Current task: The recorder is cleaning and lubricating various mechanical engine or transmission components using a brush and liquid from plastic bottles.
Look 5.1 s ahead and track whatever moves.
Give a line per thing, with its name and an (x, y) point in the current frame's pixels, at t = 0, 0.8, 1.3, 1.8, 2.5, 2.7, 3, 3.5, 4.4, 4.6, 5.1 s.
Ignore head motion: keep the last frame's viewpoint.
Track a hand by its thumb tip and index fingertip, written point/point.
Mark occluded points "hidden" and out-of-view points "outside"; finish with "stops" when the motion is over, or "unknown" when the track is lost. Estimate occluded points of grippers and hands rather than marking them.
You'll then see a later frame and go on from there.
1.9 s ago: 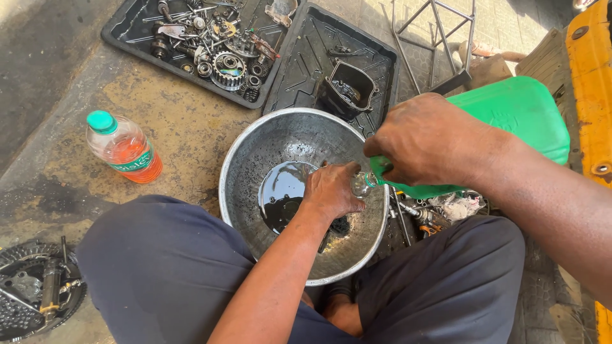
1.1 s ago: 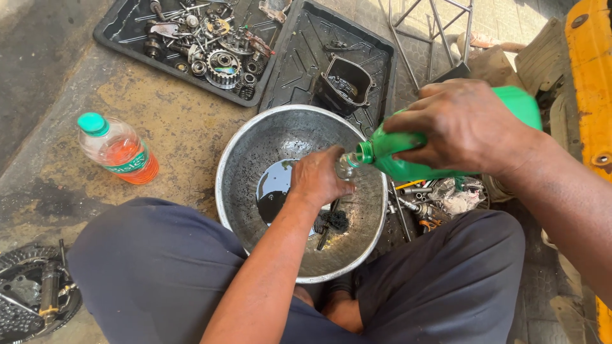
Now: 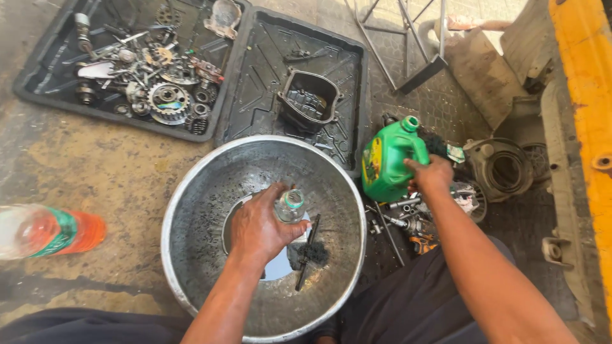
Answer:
green plastic oil jug: (392, 162) (377, 169) stops
small clear plastic bottle: (289, 209) (287, 208) (294, 208) (277, 196) (267, 192) (267, 195) (272, 193) (267, 190) (266, 192) stops
black jug cap: hidden hidden hidden (407, 184) (403, 122) (400, 122) (405, 124) (407, 124) (404, 126) stops
left hand: (307, 227)/(288, 187) (315, 220)/(276, 188) (326, 221)/(284, 187) (309, 207)/(269, 175) (298, 205)/(261, 172) (296, 206)/(258, 172) (294, 203)/(259, 174) (295, 199)/(260, 168) (292, 202)/(257, 171) (290, 204)/(254, 173) (292, 210)/(256, 174)
right hand: (406, 162)/(414, 163) (311, 256)/(307, 246) (275, 235)/(266, 228) (386, 193)/(390, 182) (390, 132)/(405, 121) (388, 131)/(409, 123) (394, 133)/(416, 120) (399, 120)/(422, 124) (397, 125)/(413, 115) (396, 126)/(413, 128) (391, 122)/(411, 123)

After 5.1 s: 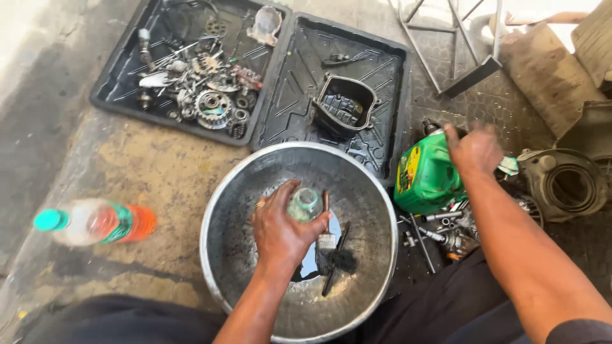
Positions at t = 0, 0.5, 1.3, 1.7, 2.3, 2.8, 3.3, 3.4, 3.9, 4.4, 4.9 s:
small clear plastic bottle: (304, 207) (327, 218) (335, 224) (336, 212) (331, 215) (335, 212) (327, 220) (327, 225) (319, 228) (307, 223) (308, 222)
large Bisleri bottle of orange liquid: (99, 222) (99, 222) (88, 232) (89, 240) (80, 236) (89, 229) (85, 211) (112, 210) (180, 196) (184, 191) (176, 184)
teal bottle cap: (49, 221) (49, 221) (25, 228) (23, 240) (3, 238) outside (32, 174) (91, 161) (295, 181) (306, 184) hidden
black jug cap: (460, 134) (443, 147) stops
left hand: (329, 223)/(295, 186) (363, 243)/(320, 192) (58, 228)/(43, 199) (54, 222)/(16, 227) (32, 213)/outside (61, 222)/(2, 220) (110, 190)/(88, 179) (153, 193)/(136, 173) (284, 231)/(274, 207) (291, 233)/(283, 207) (287, 228)/(279, 208)
right hand: (447, 128)/(471, 129) (321, 256)/(330, 189) (316, 250)/(330, 203) (316, 239)/(330, 199) (313, 243)/(326, 198) (317, 241)/(330, 200) (317, 249)/(327, 199) (319, 253)/(328, 201) (318, 256)/(324, 206) (310, 254)/(317, 202) (312, 252)/(319, 201)

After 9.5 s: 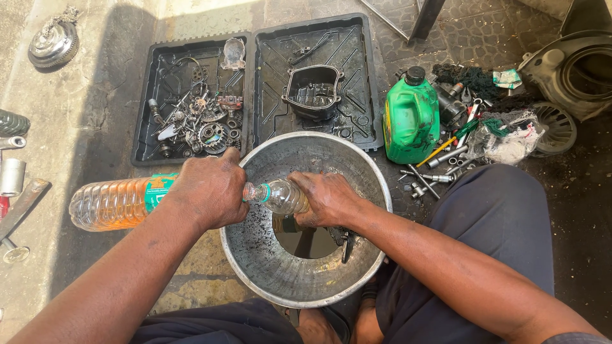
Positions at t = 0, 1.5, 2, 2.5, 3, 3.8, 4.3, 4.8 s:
small clear plastic bottle: (286, 197) (286, 197) (285, 193) (303, 175) (315, 161) (313, 169) (301, 180) (276, 196)
large Bisleri bottle of orange liquid: (155, 200) (161, 201) (203, 207) (157, 213) (165, 263) (165, 263) (137, 234) (191, 190)
teal bottle cap: hidden hidden (197, 157) hidden hidden hidden (121, 173) (223, 160)
left hand: (241, 204)/(227, 190) (243, 203)/(231, 190) (229, 189)/(221, 171) (135, 201)/(123, 191) (150, 252)/(136, 248) (140, 247)/(135, 252) (161, 197)/(148, 184) (240, 200)/(231, 182)
right hand: (299, 221)/(290, 176) (299, 221)/(289, 176) (294, 219)/(289, 174) (295, 200)/(301, 153) (304, 184)/(311, 155) (307, 194)/(311, 155) (303, 207)/(301, 162) (289, 222)/(283, 177)

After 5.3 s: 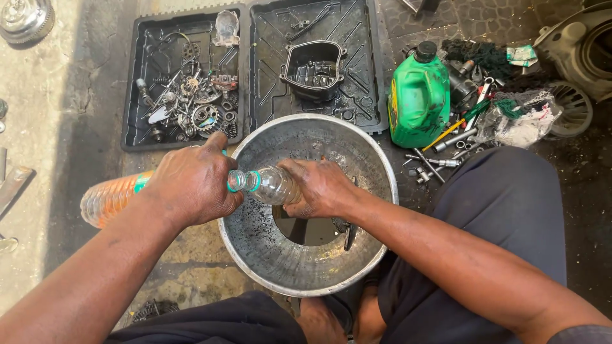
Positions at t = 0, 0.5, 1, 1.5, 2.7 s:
large Bisleri bottle of orange liquid: (151, 193) (142, 194) (138, 195) stops
left hand: (238, 198)/(229, 181) (234, 197)/(221, 184) (232, 197)/(214, 185) stops

